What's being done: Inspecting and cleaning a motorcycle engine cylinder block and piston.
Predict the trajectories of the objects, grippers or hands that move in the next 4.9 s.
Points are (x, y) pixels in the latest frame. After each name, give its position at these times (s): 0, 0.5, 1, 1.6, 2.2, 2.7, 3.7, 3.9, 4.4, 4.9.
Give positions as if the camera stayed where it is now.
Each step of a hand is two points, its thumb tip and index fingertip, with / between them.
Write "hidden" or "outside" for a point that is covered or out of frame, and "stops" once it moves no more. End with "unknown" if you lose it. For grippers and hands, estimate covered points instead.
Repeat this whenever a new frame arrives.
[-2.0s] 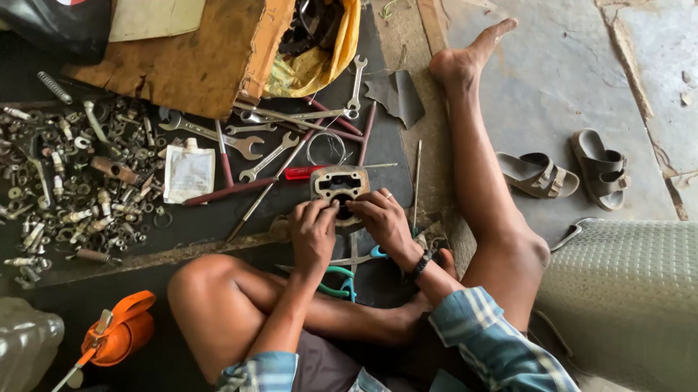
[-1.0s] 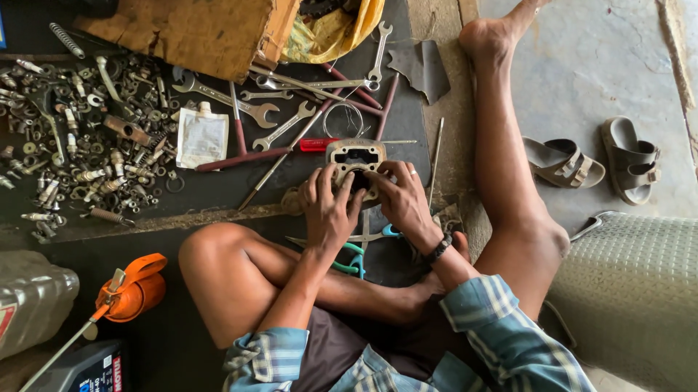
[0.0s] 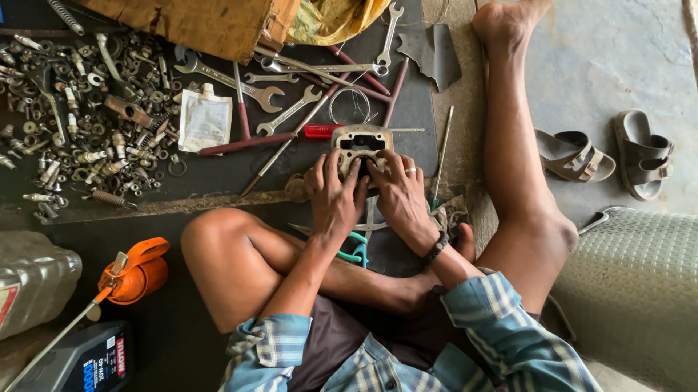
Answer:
round metal piston: (296, 188) (296, 188) (304, 182) (358, 173) (361, 167) (363, 166) (362, 167) (363, 167) (362, 167) (369, 160)
left hand: (365, 179)/(357, 161) (365, 179)/(356, 164) (316, 185)/(301, 154) (377, 182)/(352, 159) (368, 187)/(351, 152) (364, 176)/(341, 156) (350, 162)/(337, 153) (351, 163)/(337, 154) (341, 158)/(332, 155) (316, 157)/(319, 155)
right hand: (380, 184)/(369, 161) (379, 184)/(368, 161) (434, 147)/(442, 132) (374, 180)/(379, 158) (374, 173)/(377, 157) (378, 164)/(381, 146) (377, 162)/(383, 146) (375, 163)/(383, 146) (388, 156)/(390, 145) (359, 181)/(374, 143)

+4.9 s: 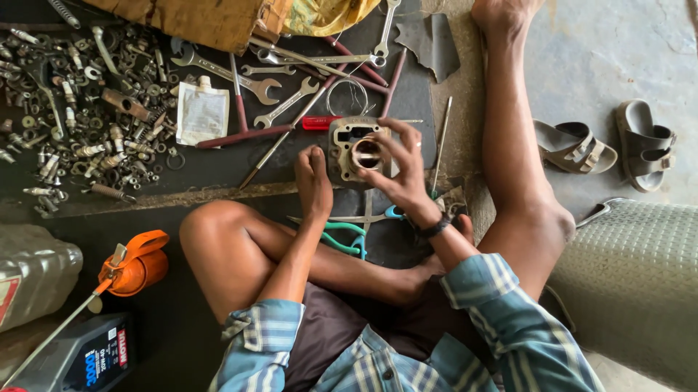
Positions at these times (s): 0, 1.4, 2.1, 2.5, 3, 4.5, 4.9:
metal engine cylinder block: (358, 151) (376, 151) (367, 151) (372, 154) (368, 154) (362, 151) (368, 151)
round metal piston: (369, 154) (414, 134) stops
left hand: (316, 151)/(319, 150) (356, 173)/(350, 153) (334, 164)/(331, 145) (353, 177)/(342, 150) (349, 167)/(337, 147) (323, 160)/(328, 156) (351, 174)/(335, 156)
right hand: (359, 175)/(373, 136) (402, 172)/(397, 132) (401, 177)/(391, 138) (403, 176)/(389, 138) (400, 176)/(383, 143) (400, 169)/(390, 145) (409, 167)/(391, 147)

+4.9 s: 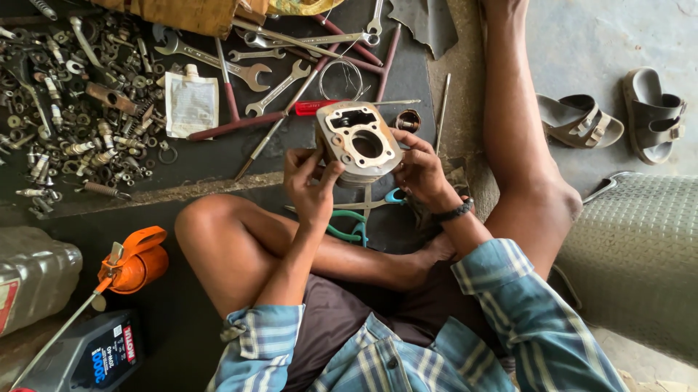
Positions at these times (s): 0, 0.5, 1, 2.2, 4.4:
left hand: (344, 165)/(328, 147) (348, 171)/(328, 147) (332, 162)/(323, 144) (407, 214)/(351, 166) unknown
right hand: (406, 154)/(386, 134) (406, 158)/(383, 137) (400, 156)/(382, 130) (428, 235)/(410, 84) unknown

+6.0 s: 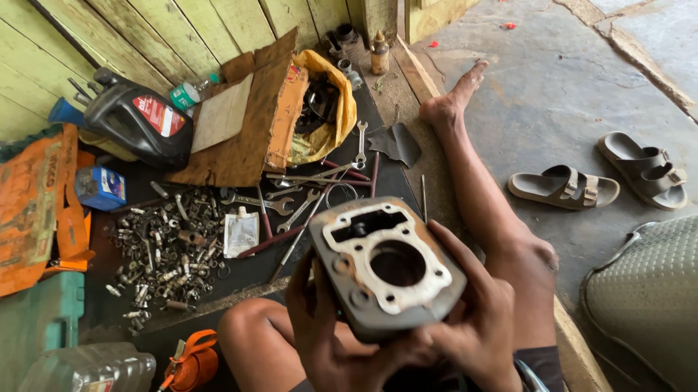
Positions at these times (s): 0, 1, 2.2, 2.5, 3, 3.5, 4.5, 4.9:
metal engine cylinder block: (387, 267) (328, 253) (341, 248) stops
round metal piston: (365, 219) (365, 219) (320, 246) (318, 250) (317, 254) (334, 256) (336, 256) (323, 254)
left hand: (409, 372)/(321, 305) (314, 260)/(303, 249) (319, 253)/(324, 254) (324, 251)/(323, 253) (328, 251)/(327, 255) (334, 253)/(327, 249) (337, 255)/(332, 249) (327, 251)/(320, 247)
right hand: (411, 334)/(436, 226) (345, 263)/(351, 237) (339, 261)/(339, 231) (335, 266)/(338, 239) (332, 268)/(335, 243) (355, 246)/(373, 229) (355, 254)/(364, 243) (339, 274)/(340, 242)

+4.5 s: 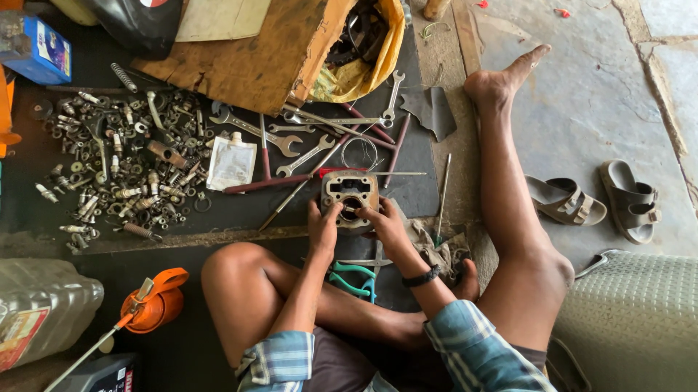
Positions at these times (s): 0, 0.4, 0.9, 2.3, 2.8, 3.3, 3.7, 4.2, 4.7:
left hand: (338, 203)/(330, 194) (331, 197)/(321, 189) (328, 195)/(322, 189) (338, 199)/(318, 190) (338, 204)/(325, 192) (341, 203)/(320, 192) (344, 205)/(320, 190) (345, 206)/(322, 192) (346, 210)/(311, 193)
right hand: (361, 209)/(367, 198) (344, 227)/(355, 194) (355, 218)/(362, 179) (363, 204)/(377, 183) (367, 205)/(372, 193) (366, 204)/(374, 190) (365, 204)/(373, 191) (360, 206)/(378, 191) (359, 207)/(379, 190)

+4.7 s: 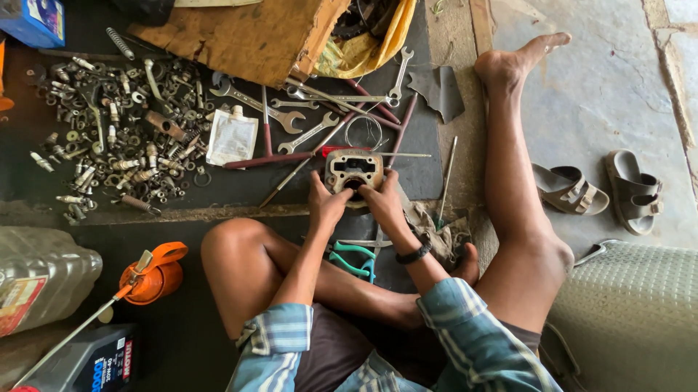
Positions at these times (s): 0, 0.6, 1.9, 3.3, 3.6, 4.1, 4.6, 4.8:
metal engine cylinder block: (353, 179) (332, 176) (319, 179) (355, 184) stops
left hand: (350, 190)/(314, 171) (338, 178)/(307, 171) (338, 191)/(310, 182) (335, 186)/(339, 174) (335, 185)/(341, 176) (336, 190)/(350, 180) (338, 190)/(351, 180) (343, 189)/(349, 178)
right hand: (363, 187)/(384, 171) (356, 187)/(363, 166) (379, 181)/(376, 176) (389, 182)/(354, 181) (386, 183)/(351, 183) (389, 194)/(364, 188) (390, 192)/(363, 187) (389, 185)/(364, 185)

